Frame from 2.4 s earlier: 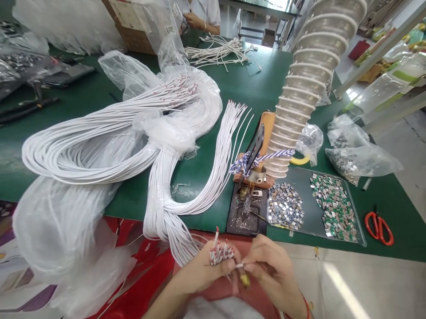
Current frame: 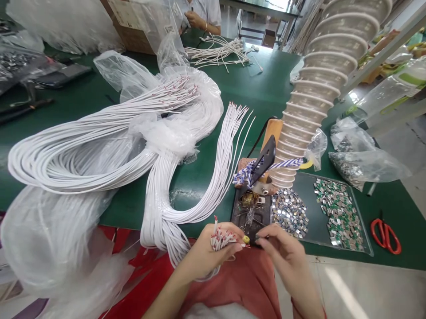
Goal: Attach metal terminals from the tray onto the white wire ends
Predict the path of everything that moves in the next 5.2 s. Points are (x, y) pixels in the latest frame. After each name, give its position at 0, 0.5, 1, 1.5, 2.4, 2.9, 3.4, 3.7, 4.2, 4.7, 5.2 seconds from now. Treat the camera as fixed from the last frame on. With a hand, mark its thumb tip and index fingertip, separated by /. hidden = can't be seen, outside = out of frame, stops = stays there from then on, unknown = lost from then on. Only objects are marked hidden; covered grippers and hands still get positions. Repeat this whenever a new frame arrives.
small metal terminal: (253, 245) (248, 238) (249, 235) (249, 234) (248, 234) (249, 236) (247, 235) (246, 234) (246, 236) stops
left hand: (244, 245)/(243, 247) (243, 239)/(243, 239) (240, 236)/(242, 236) (236, 236)/(240, 239) (234, 237)/(240, 243) (234, 237)/(239, 244) (233, 240)/(239, 246) (235, 235)/(240, 242) (234, 237)/(240, 244) (236, 238)/(241, 244) (237, 239)/(238, 244)
right hand: (261, 233)/(258, 237) (253, 239)/(248, 242) (262, 232)/(255, 233) (255, 234)/(256, 244) (253, 238)/(254, 247) (254, 239)/(254, 247) (251, 239)/(251, 246) (251, 239)/(251, 246) (249, 240)/(249, 247) stops

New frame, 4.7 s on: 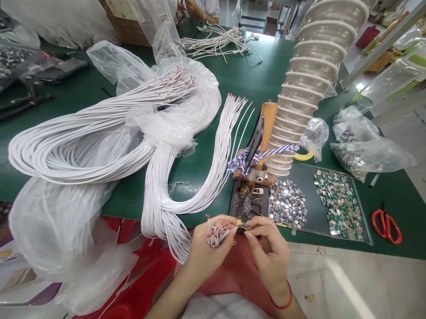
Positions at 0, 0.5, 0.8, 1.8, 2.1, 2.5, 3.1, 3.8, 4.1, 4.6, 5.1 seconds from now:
bunch of white wires with red tips: (217, 233) (215, 230) (217, 225) (219, 222) (219, 222) (219, 221) (217, 223) (216, 226) (221, 244) (229, 257) (226, 258)
small metal terminal: (244, 229) (242, 228) (242, 226) (243, 224) (243, 224) (243, 223) (242, 224) (243, 228) (247, 242) (253, 259) (265, 260)
left hand: (233, 228)/(238, 233) (234, 228)/(235, 233) (235, 226)/(234, 230) (235, 224)/(232, 230) (237, 225)/(233, 229) (236, 224)/(234, 228) (236, 225)/(233, 230) (237, 228)/(233, 233) (240, 246)/(237, 252) (247, 262)/(246, 268) (251, 259)/(254, 264)
right hand: (248, 232)/(247, 238) (247, 232)/(245, 237) (246, 227)/(244, 233) (254, 224)/(252, 230) (259, 226)/(255, 229) (249, 225)/(245, 229) (247, 226)/(243, 231) (247, 229)/(244, 235) (263, 238)/(260, 245) (256, 251)/(252, 258) (269, 251)/(264, 246)

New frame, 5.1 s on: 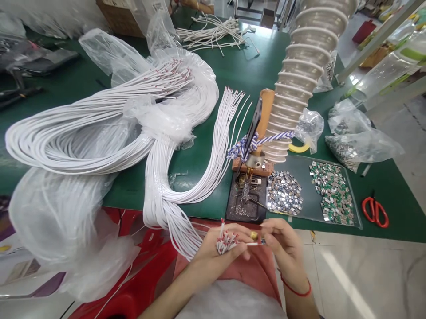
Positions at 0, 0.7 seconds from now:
bunch of white wires with red tips: (226, 242) (234, 251)
left hand: (249, 241)/(252, 247) (261, 265)/(251, 275)
right hand: (267, 233)/(261, 229) (257, 260)/(253, 258)

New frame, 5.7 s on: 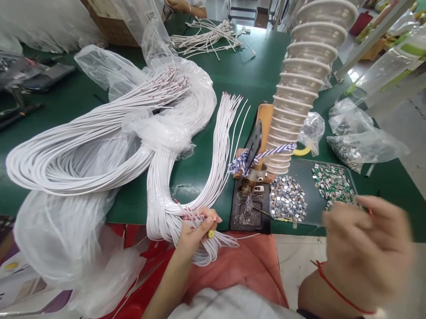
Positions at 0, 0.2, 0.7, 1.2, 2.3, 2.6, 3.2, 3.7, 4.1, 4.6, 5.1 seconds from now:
bunch of white wires with red tips: (195, 222) (208, 228) (214, 228) (216, 229) (221, 227) (221, 228) (221, 227) (220, 226) (223, 227) stops
small metal terminal: hidden hidden (276, 196) (278, 198) (244, 230) (245, 232) (246, 225) (245, 223) stops
left hand: (212, 217)/(219, 223) (226, 225)/(229, 234) (236, 226)/(234, 238) (239, 228)/(240, 237) (243, 228)/(240, 236) (243, 227)/(240, 236) (239, 223)/(240, 233) (239, 223)/(238, 232) (238, 223)/(239, 231) (237, 221)/(240, 227) (239, 221)/(241, 230)
right hand: (314, 205)/(326, 185) (279, 196)/(279, 193) (279, 197)/(277, 201) (281, 202)/(276, 203) (245, 230)/(243, 233) (246, 229)/(243, 235) (249, 224)/(246, 225) (249, 224)/(245, 225) (250, 223)/(246, 224) (262, 221)/(259, 226) (252, 224)/(254, 232)

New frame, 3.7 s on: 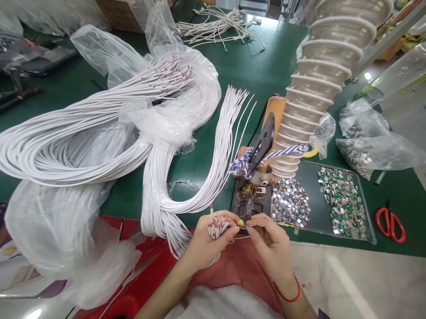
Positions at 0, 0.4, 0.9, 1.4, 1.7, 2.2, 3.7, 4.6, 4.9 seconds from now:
right hand: (248, 227)/(244, 229) (249, 227)/(245, 228) (263, 226)/(259, 230) (252, 228)/(253, 237) (251, 226)/(252, 236) (253, 228)/(255, 237) (250, 226)/(249, 232) stops

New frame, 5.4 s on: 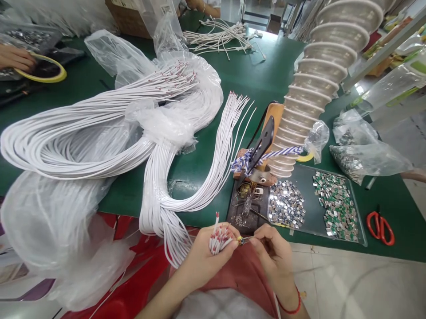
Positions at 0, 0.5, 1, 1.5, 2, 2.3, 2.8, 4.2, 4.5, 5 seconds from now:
bunch of white wires with red tips: (220, 240) (221, 250) (214, 249) (225, 251) (229, 254) (227, 253) (224, 257) (210, 229) (213, 233) (213, 234)
small metal terminal: (245, 240) (245, 250) (283, 252) hidden hidden hidden hidden hidden hidden hidden
left hand: (239, 242)/(234, 250) (243, 248)/(239, 261) (236, 251)/(231, 261) (246, 263)/(242, 261) (229, 281)/(243, 264) (230, 280)/(241, 265) (233, 273)/(252, 255) (235, 227)/(241, 229) (238, 234)/(242, 238) (238, 237)/(243, 241)
right hand: (251, 237)/(251, 244) (245, 249)/(242, 250) (286, 246)/(281, 249) (256, 282)/(260, 285) (227, 259)/(234, 263) (230, 257)/(233, 267) (234, 255)/(228, 264) (291, 274)/(281, 275) (288, 267)/(283, 273) (291, 206)/(300, 223)

